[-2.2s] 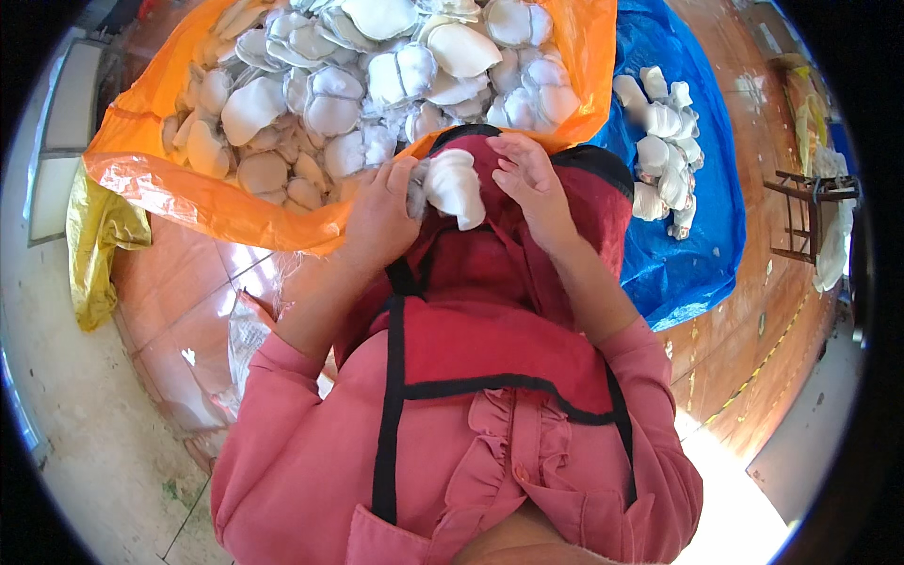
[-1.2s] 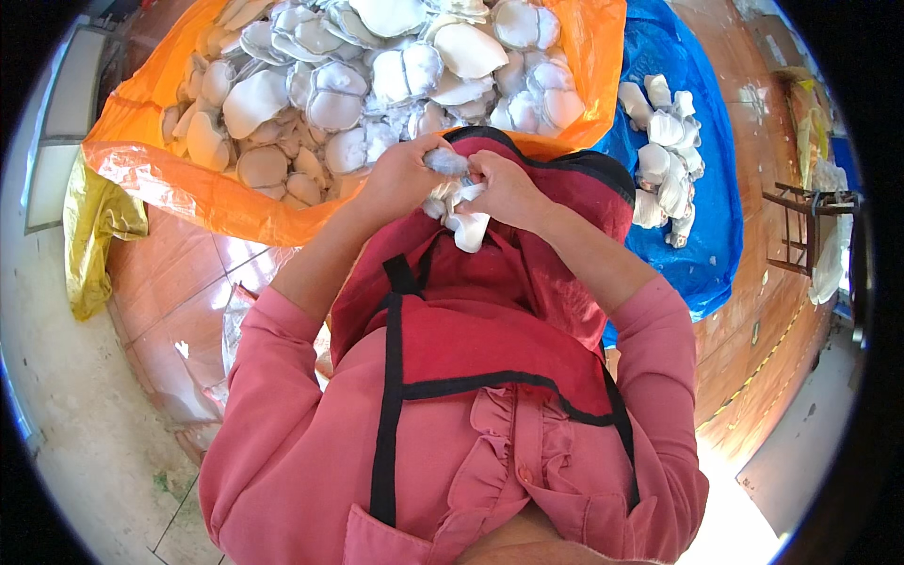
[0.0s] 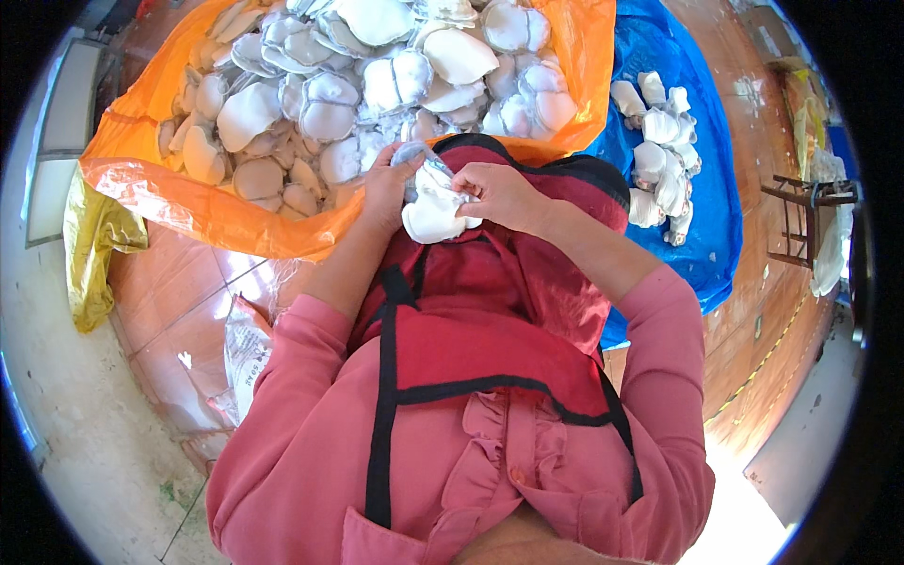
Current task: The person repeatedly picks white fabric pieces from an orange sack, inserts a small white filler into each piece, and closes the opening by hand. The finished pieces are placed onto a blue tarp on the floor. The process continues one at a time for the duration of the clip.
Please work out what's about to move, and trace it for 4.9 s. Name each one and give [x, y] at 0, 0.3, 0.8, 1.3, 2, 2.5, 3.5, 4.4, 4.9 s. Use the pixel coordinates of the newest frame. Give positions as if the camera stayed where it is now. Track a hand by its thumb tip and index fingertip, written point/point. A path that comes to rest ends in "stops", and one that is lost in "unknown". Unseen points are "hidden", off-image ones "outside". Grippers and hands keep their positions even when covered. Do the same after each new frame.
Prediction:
grey and white plush fabric piece: [432, 198] [431, 193] [430, 182] [419, 167] [462, 245] [467, 280] [473, 289] [463, 286] [461, 278]
left hand: [419, 156]/[410, 144] [410, 155]/[405, 149] [401, 142]/[403, 137] [392, 143]/[379, 118] [472, 214]/[467, 200] [465, 271]/[463, 245] [453, 288]/[455, 274] [434, 301]/[457, 272] [433, 286]/[450, 255]
right hand: [461, 213]/[457, 190] [453, 194]/[457, 173] [452, 191]/[461, 174] [443, 180]/[455, 164] [489, 230]/[482, 212] [488, 268]/[476, 255] [471, 275]/[475, 275] [483, 291]/[464, 277] [474, 279]/[462, 268]

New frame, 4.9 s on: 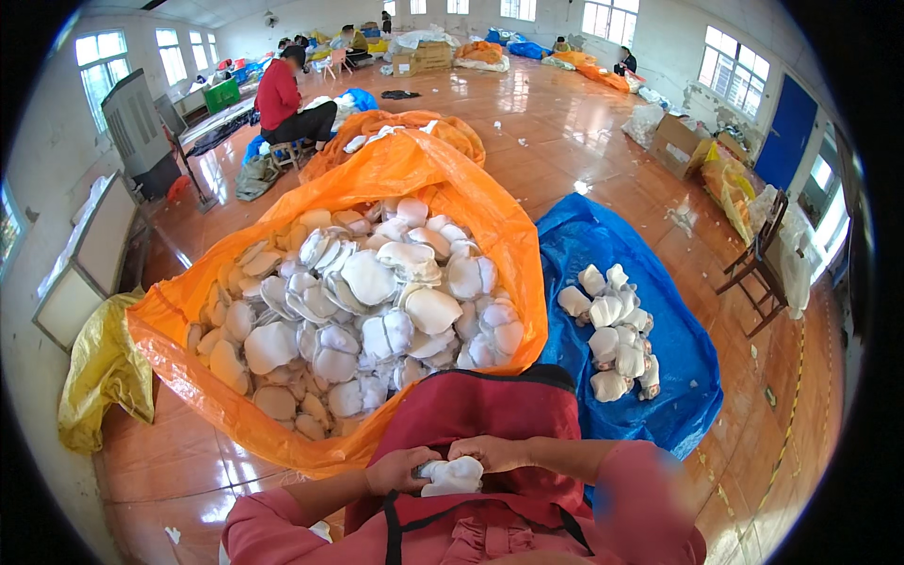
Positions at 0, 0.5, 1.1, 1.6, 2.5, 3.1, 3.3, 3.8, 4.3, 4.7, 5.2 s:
grey and white plush fabric piece: [452, 476] [440, 435] [440, 405] [435, 394] [460, 408] [444, 406] [448, 408] [462, 408] [438, 410] [442, 421] [436, 421]
left hand: [430, 485]/[441, 460] [433, 445]/[437, 417] [422, 398]/[437, 394] [413, 394]/[431, 391] [454, 426]/[445, 403] [442, 418]/[424, 410] [449, 423]/[429, 413] [454, 436]/[447, 398] [426, 429]/[429, 403] [439, 444]/[439, 404] [416, 447]/[418, 417]
right hand: [463, 475]/[451, 468] [445, 434]/[440, 424] [455, 399]/[446, 394] [451, 405]/[444, 395] [466, 404]/[461, 406] [453, 419]/[448, 411] [457, 416]/[450, 412] [462, 409]/[456, 408] [467, 414]/[455, 411] [456, 422]/[449, 418] [444, 443]/[455, 432]

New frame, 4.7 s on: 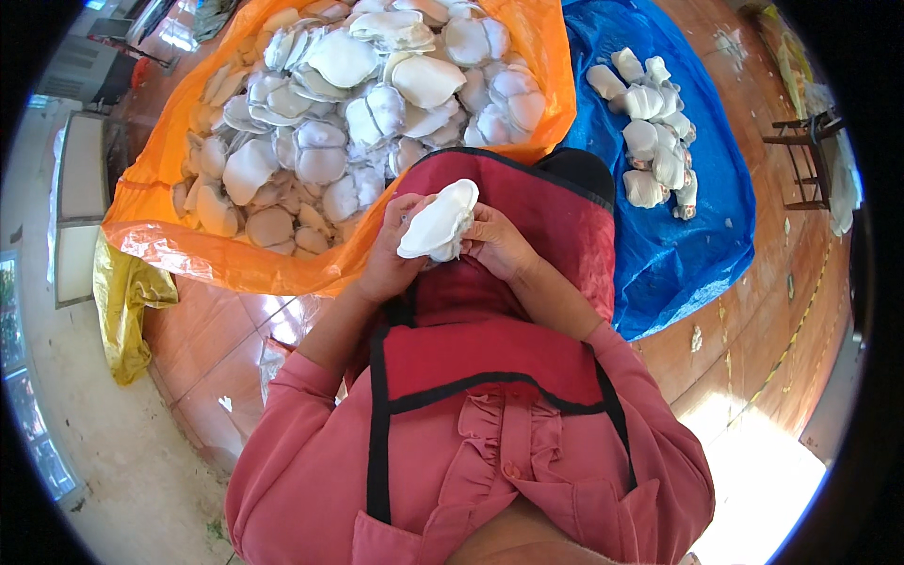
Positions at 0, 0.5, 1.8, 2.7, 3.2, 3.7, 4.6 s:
grey and white plush fabric piece: [439, 222] [430, 222] [429, 243] [439, 235] [428, 259] stops
left hand: [439, 251]/[434, 200] [406, 261]/[403, 222] [416, 257]/[412, 241] [438, 256]/[444, 248] [421, 250]/[418, 237] [338, 211]/[326, 189] [344, 210]/[338, 184]
right hand: [457, 222]/[449, 217] [445, 248]/[458, 234] [447, 244]/[457, 232] [443, 230]/[454, 217] [440, 246]/[453, 237] [441, 249]/[451, 239] [443, 245]/[453, 231]

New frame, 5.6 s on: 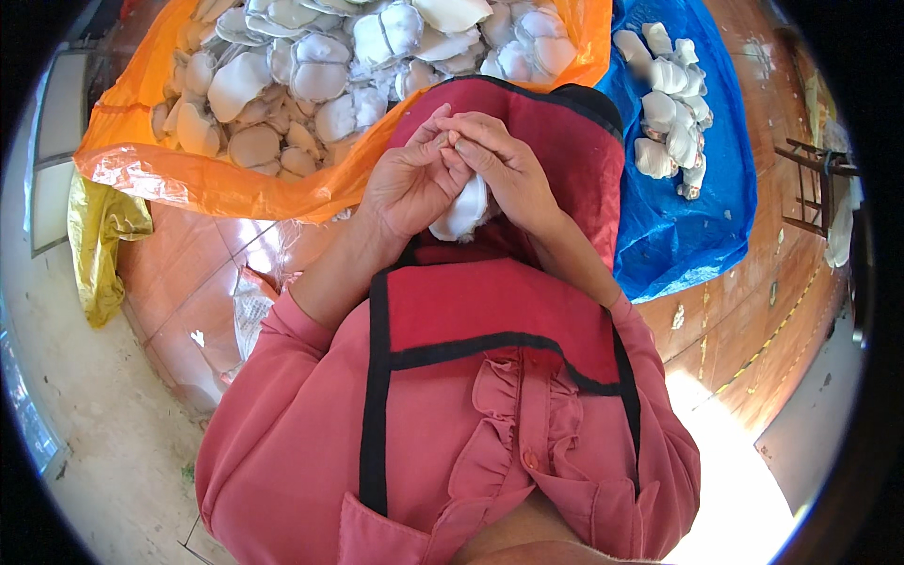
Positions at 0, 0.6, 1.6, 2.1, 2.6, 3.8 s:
left hand: [435, 139]/[444, 108] [434, 139]/[450, 114] [447, 141]/[444, 114] [448, 142]/[447, 113] [443, 130]/[428, 109] [443, 135]/[434, 126]
right hand: [461, 148]/[447, 126] [460, 143]/[445, 130] [463, 141]/[446, 131] [464, 143]/[447, 132] [469, 139]/[458, 128] [472, 143]/[473, 136]

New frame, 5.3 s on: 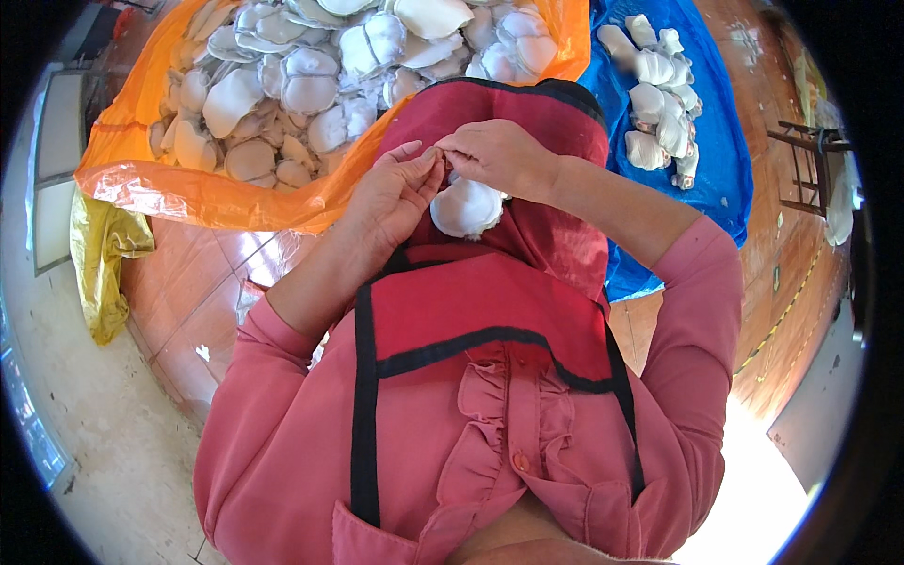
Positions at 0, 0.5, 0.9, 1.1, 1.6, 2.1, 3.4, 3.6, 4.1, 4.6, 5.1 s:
left hand: [424, 150]/[420, 143] [423, 154]/[421, 145] [423, 158]/[419, 147] [424, 162]/[418, 149] [426, 170]/[427, 152] [424, 164]/[422, 149] [426, 161]/[424, 138] [424, 159]/[419, 138] [425, 159]/[417, 137] [433, 181]/[438, 148] [426, 155]/[429, 132]
right hand: [451, 161]/[451, 155] [447, 163]/[453, 158] [448, 166]/[456, 161] [450, 171]/[458, 166] [455, 182]/[450, 176] [453, 177]/[448, 172] [449, 182]/[446, 176] [446, 179]/[444, 171] [448, 175]/[450, 169] [455, 194]/[458, 190] [450, 178]/[447, 172]

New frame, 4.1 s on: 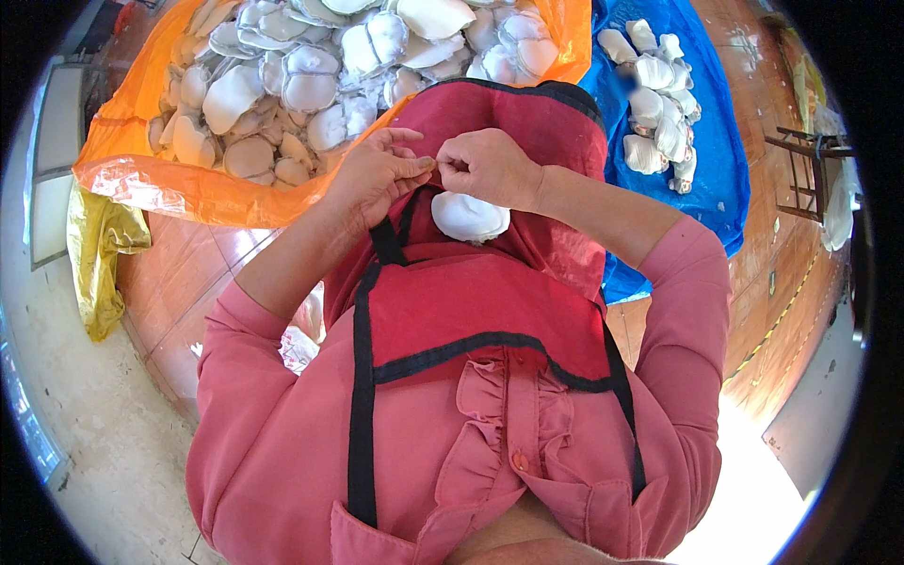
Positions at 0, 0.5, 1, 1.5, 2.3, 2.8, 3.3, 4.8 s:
grey and white plush fabric piece: [469, 215] [469, 215] [469, 215] [469, 215] [469, 215] [469, 215] [469, 215] [437, 174]
left hand: [425, 158]/[417, 137] [433, 180]/[438, 148] [426, 155]/[429, 132] [432, 164]/[430, 135] [435, 146]/[460, 113] [445, 118]/[468, 86] [452, 134]/[474, 89] [429, 189]/[428, 131]
right hand: [447, 174]/[450, 169] [455, 194]/[458, 190] [450, 178]/[447, 172] [453, 180]/[454, 176] [630, 188]/[619, 183] [651, 334]/[646, 325] [643, 345]/[648, 342] [451, 192]/[460, 143]

